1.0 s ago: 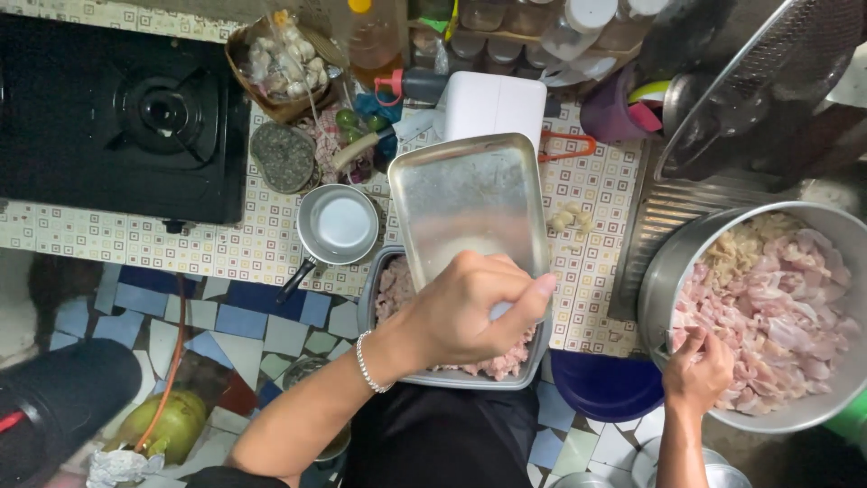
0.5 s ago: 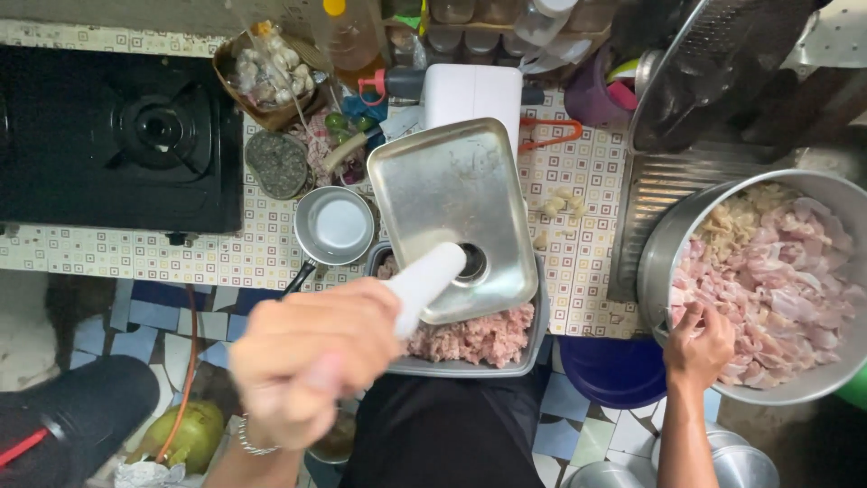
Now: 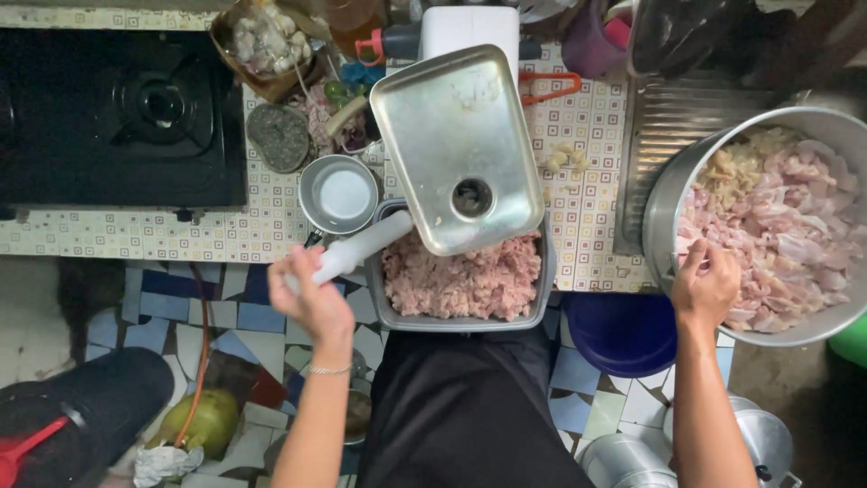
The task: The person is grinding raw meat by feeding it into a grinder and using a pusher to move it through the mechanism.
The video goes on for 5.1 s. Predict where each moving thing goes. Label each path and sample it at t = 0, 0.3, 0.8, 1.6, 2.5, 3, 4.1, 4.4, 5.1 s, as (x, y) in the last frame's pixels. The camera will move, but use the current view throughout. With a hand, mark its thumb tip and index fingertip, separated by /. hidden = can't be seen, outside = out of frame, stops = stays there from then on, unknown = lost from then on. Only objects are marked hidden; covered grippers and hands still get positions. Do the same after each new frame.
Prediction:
white plastic meat pusher: (349, 251) (396, 246) (456, 287) (420, 305) (477, 279) (439, 304) (377, 302) (431, 301) (433, 302)
left hand: (296, 253)/(300, 264) (363, 226)/(377, 244) (442, 279)/(444, 291) (397, 322)/(387, 318) (465, 317)/(448, 288) (413, 325)/(426, 339) (368, 339)/(367, 325) (425, 338)/(412, 319) (398, 317)/(408, 321)

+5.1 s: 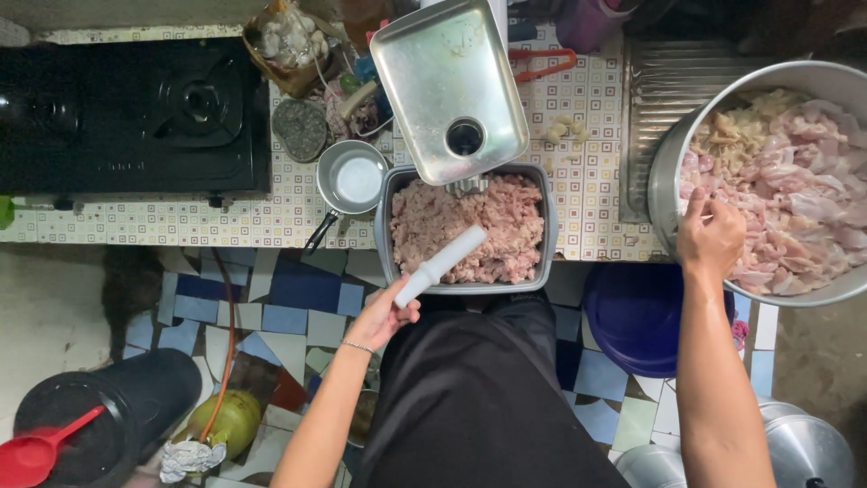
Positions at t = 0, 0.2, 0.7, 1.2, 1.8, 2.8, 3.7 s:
white plastic meat pusher: (440, 264) (401, 272) (360, 192) (469, 126) (467, 128) (455, 262) (377, 202)
piece of raw chicken: hidden hidden hidden hidden hidden (728, 171) outside
left hand: (407, 277)/(417, 285) (364, 283)/(373, 285) (308, 208)/(301, 200) (485, 126)/(462, 114) (481, 113)/(449, 114) (426, 256)/(397, 270) (330, 197)/(321, 204)
right hand: (701, 190)/(697, 218) (702, 189)/(699, 217) (702, 191)/(700, 224) (702, 190)/(702, 215) (756, 195)/(755, 190) (710, 180)/(721, 181) outside

